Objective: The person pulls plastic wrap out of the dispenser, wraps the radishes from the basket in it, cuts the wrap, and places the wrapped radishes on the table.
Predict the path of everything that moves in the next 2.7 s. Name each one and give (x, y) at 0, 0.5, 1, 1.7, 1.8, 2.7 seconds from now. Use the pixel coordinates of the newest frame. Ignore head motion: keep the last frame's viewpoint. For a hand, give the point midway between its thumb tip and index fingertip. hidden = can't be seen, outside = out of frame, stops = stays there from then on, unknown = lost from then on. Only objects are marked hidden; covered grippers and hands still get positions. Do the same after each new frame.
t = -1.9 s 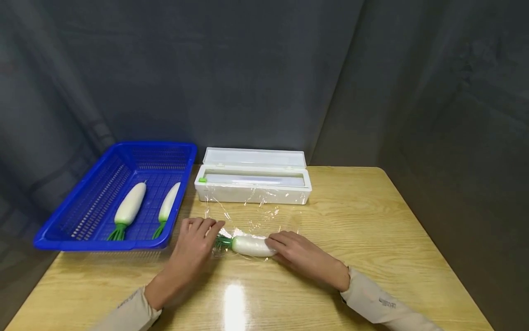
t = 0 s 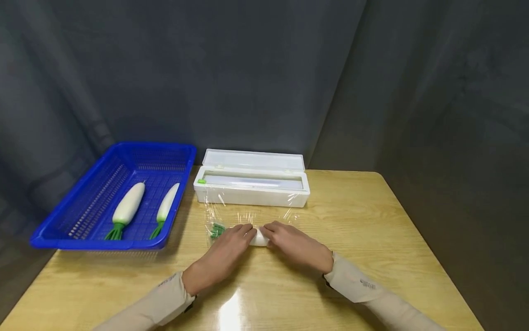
white radish with green leaves: (256, 237) (256, 234) (256, 232) (255, 226) (256, 227) (251, 227)
left hand: (246, 241) (250, 234) (254, 233) (250, 229) (251, 228) (204, 187)
right hand: (267, 239) (265, 234) (265, 234) (270, 230) stops

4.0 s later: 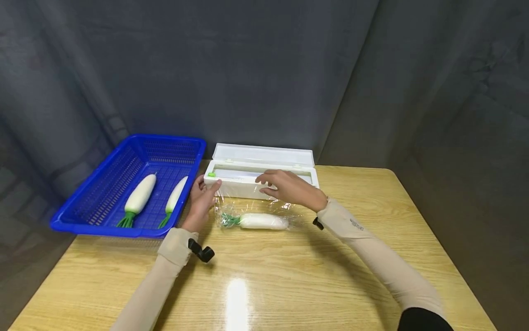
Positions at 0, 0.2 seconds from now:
right hand: (260, 189) (250, 184)

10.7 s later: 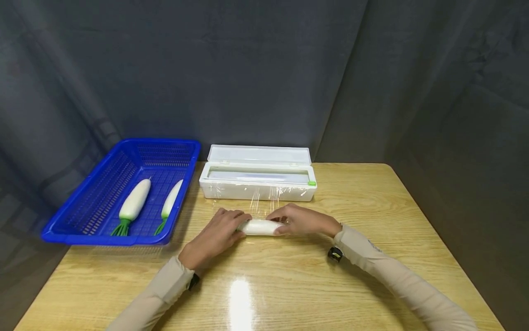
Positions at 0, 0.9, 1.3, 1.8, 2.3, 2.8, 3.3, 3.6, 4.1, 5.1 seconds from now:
white radish with green leaves: (259, 227) (258, 224) (260, 223) (259, 223) (259, 222) (259, 221) (260, 219) (261, 219) (260, 220) (261, 216)
right hand: (273, 231) (273, 227) (279, 230) (280, 231) (280, 229) (281, 229) (281, 226) (279, 224) (282, 226) (282, 218)

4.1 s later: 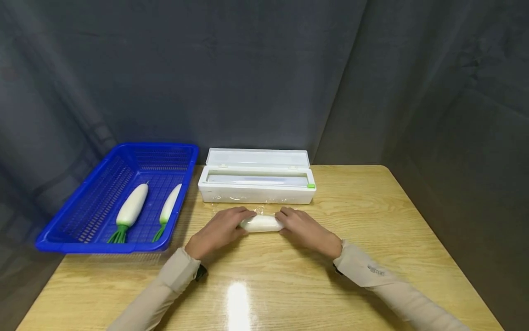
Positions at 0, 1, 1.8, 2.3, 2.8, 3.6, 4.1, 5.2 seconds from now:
white radish with green leaves: (260, 223) (261, 219) (259, 221) (260, 217) (259, 215) stops
left hand: (253, 225) (254, 222) (256, 223) (249, 215) (250, 214) (234, 221) (231, 222) (230, 219)
right hand: (282, 229) (282, 221) (285, 227) (284, 222) (287, 218) (290, 214) (286, 213) (292, 221)

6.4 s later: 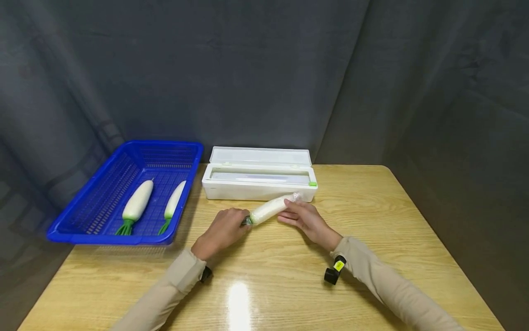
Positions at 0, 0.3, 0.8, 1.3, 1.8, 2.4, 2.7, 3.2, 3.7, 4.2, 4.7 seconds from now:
white radish with green leaves: (268, 211) (274, 211) (277, 212) (301, 220) (338, 205) (354, 208) (354, 209) (354, 211) stops
clear plastic wrap sheet: (269, 210) (274, 210) (277, 212) (301, 222) (338, 205) (354, 208) (354, 209) (354, 211) stops
left hand: (251, 228) (261, 217) (234, 187) (220, 181) (216, 178) (215, 178) (212, 177) stops
right hand: (288, 205) (289, 203) (292, 201) (309, 192) (342, 178) (354, 185) (356, 191) (356, 194) (353, 193) (352, 191) (351, 188)

